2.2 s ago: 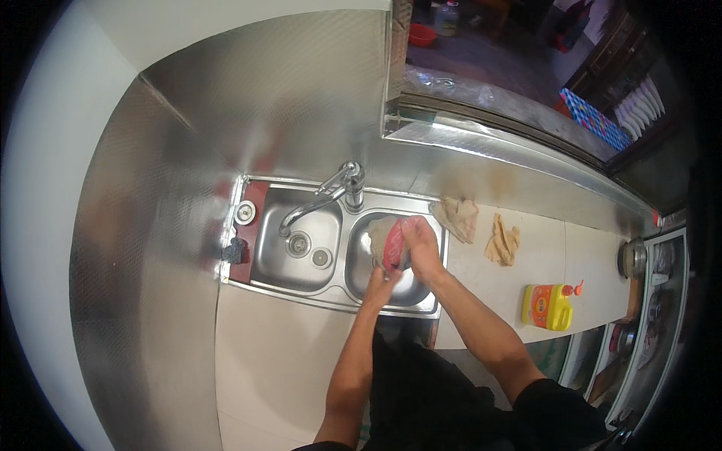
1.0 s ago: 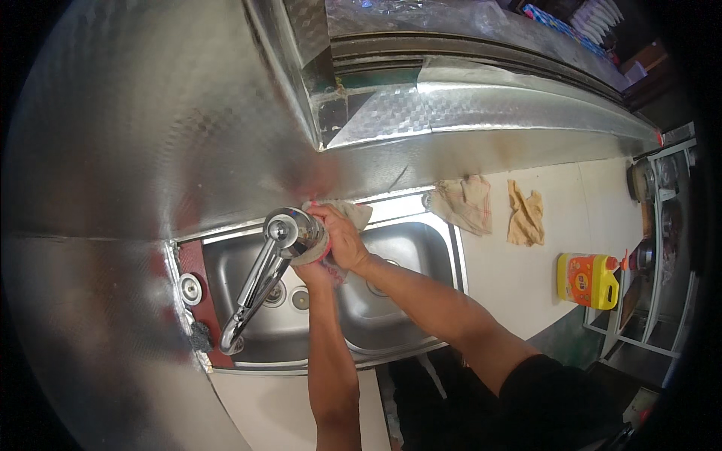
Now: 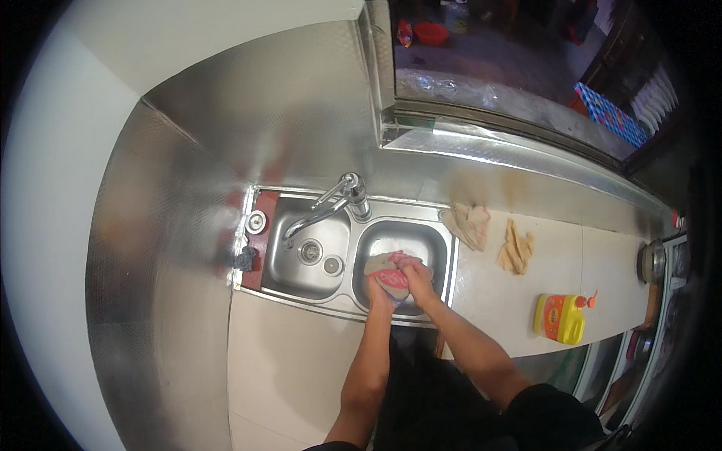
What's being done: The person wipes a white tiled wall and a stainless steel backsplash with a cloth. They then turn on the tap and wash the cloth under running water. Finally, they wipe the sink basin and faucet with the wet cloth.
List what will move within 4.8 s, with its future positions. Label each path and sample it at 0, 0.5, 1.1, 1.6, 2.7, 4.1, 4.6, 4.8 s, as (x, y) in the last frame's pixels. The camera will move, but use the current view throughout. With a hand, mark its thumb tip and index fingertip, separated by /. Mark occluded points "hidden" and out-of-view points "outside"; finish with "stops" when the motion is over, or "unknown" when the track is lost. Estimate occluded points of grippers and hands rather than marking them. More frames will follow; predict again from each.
pink and grey cloth: (390, 275) (405, 281) (419, 278) (412, 284) (411, 282) (405, 274) (407, 273) (394, 275)
left hand: (373, 266)/(386, 256) (391, 269)/(397, 252) (408, 261)/(408, 256) (412, 261)/(411, 257) (404, 269)/(399, 270) (407, 258)/(406, 262) (401, 256)/(396, 260) (377, 261)/(370, 261)
right hand: (400, 266)/(397, 257) (427, 257)/(402, 258) (434, 251)/(429, 249) (405, 299)/(402, 294) (406, 301)/(418, 297) (392, 298)/(394, 288) (395, 295)/(402, 281) (430, 261)/(436, 241)

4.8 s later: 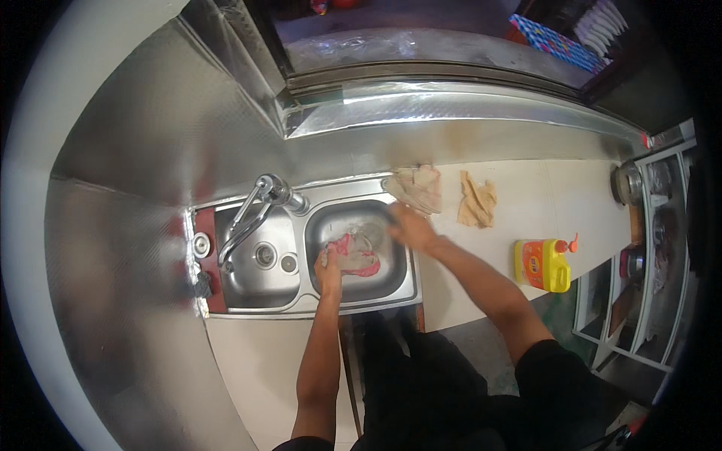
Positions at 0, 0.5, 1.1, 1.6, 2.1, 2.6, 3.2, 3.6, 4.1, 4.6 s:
pink and grey cloth: (354, 255) (356, 262) (355, 265) (352, 259) (336, 277) (333, 283) (334, 288) (333, 279) (339, 274) (339, 275)
beige cloth with red stripes: (415, 187) (436, 195) (494, 219) (492, 236) (329, 211) (288, 191) (284, 177) (309, 194) stops
left hand: (332, 247)/(327, 246) (329, 253)/(334, 252) (326, 257)/(338, 253) (332, 255)/(331, 253) (329, 288)/(326, 264) (332, 293)/(332, 268) (334, 296)/(332, 273) (333, 292)/(331, 267) (340, 293)/(336, 268) (342, 294)/(336, 269)
right hand: (388, 233)/(390, 209) (460, 191)/(459, 188) (522, 211)/(521, 206) (511, 214)/(493, 205) (360, 191)/(329, 184) (276, 217)/(289, 184) (258, 214)/(272, 176) (305, 211)/(305, 187) (308, 212)/(307, 189) (294, 214)/(295, 184)

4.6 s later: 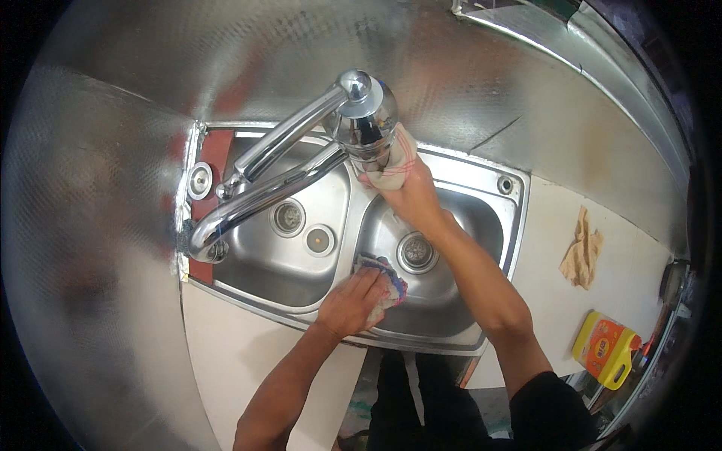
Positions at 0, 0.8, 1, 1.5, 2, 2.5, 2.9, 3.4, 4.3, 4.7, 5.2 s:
beige cloth with red stripes: (394, 160) (386, 159) (373, 168) (343, 183) (398, 180) (327, 151) (361, 132) (412, 160) (378, 123) (308, 100) (328, 118)
chrome faucet lever: (289, 132) (289, 132) (289, 132) (289, 132) (289, 132) (289, 132) (289, 132) (289, 132) (289, 132) (398, 118) (308, 99)
left hand: (379, 312)/(385, 278) (390, 307)/(392, 272) stops
right hand: (358, 182)/(375, 133) (351, 151)/(383, 115) (355, 164)/(380, 141) (349, 198)/(347, 188) (426, 178)/(428, 146) (370, 173)/(368, 140) (370, 185)/(347, 145) (441, 190)/(418, 162) (397, 157)/(392, 104) (374, 136)/(333, 113) (337, 133)/(359, 82)

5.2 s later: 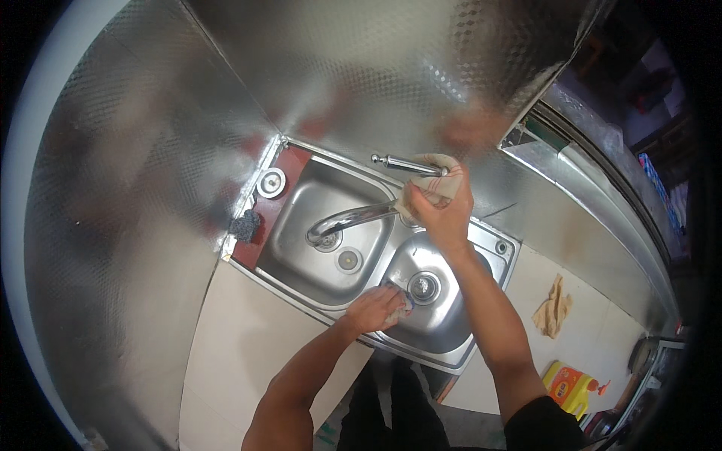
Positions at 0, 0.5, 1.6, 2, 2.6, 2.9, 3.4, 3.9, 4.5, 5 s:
pink and grey cloth: (397, 304) (398, 302) (402, 300) (399, 300) (399, 306) (410, 295) (441, 310) (467, 314) (518, 307) (513, 366)
beige cloth with red stripes: (432, 186) (427, 211) (475, 298) (470, 325) (458, 308) (470, 329) (527, 346) stops
left hand: (395, 322)/(402, 295) (396, 322)/(403, 296) (398, 317)/(406, 291) (397, 318)/(408, 297) (396, 297)/(394, 286) (394, 281)/(394, 273) (420, 285)/(436, 284) (438, 281)/(474, 287) (510, 299)/(509, 290) (511, 352)/(514, 339)
right hand: (412, 188)/(434, 161) (405, 213)/(419, 197) (477, 289)/(473, 277) (473, 308)/(473, 313) (471, 302)/(460, 295) (489, 314)/(479, 308) (536, 330)/(531, 327) (486, 310)/(483, 307) (565, 283)/(551, 295) (572, 315)/(560, 314)

